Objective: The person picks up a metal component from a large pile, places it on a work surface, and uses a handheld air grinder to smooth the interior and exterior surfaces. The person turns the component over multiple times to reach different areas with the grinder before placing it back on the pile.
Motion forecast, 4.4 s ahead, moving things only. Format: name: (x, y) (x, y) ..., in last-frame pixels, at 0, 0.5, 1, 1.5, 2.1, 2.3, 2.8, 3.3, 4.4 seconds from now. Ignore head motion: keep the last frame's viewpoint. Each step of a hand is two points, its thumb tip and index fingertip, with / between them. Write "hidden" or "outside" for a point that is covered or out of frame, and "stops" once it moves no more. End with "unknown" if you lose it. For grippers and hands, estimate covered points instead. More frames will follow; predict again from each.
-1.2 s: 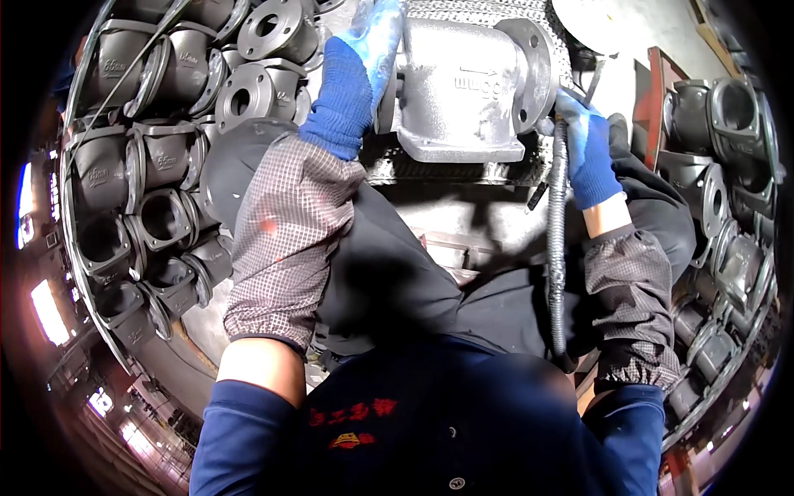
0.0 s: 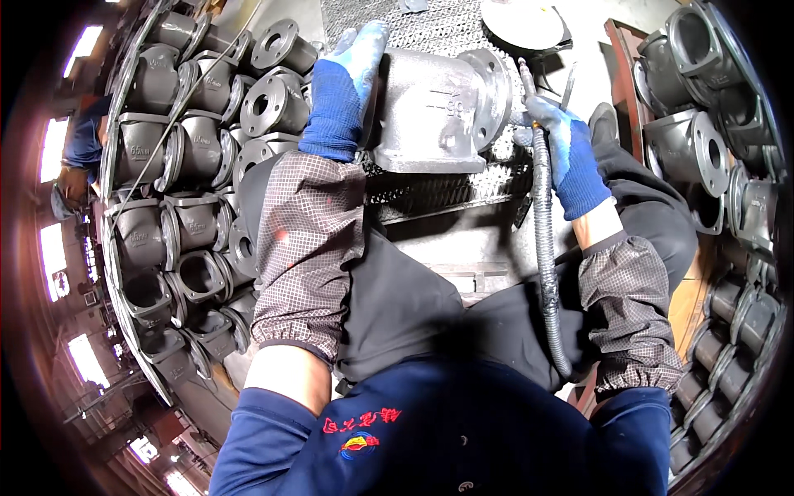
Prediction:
gray flanged cast-metal valve body: (432, 109) (434, 108) (457, 106) (472, 116) (476, 123) (476, 123) (476, 123) (476, 123) (400, 175)
pencil air grinder with ribbed hose: (535, 114) (537, 111) (559, 102) (563, 121) (452, 139) (428, 130) (431, 175) (499, 247) (499, 247)
thin flat metal file: (568, 89) (581, 95) (628, 93) (636, 109) (493, 171) (453, 190) (502, 211) hidden (503, 128)
left hand: (378, 53)/(379, 27) (382, 50)/(381, 24) (476, 79)/(460, 23) (485, 127)/(498, 105) (483, 160)/(496, 127) (480, 164)/(488, 139) (417, 193)/(452, 156) (355, 138)/(382, 143) (335, 141)/(336, 113)
right hand: (535, 104)/(527, 98) (546, 112)/(533, 102) (598, 101)/(553, 87) (599, 130)/(552, 106) (466, 187)/(462, 196) (465, 190)/(487, 177) (491, 248)/(490, 243) (567, 59)/(561, 66) (470, 132)/(467, 120)

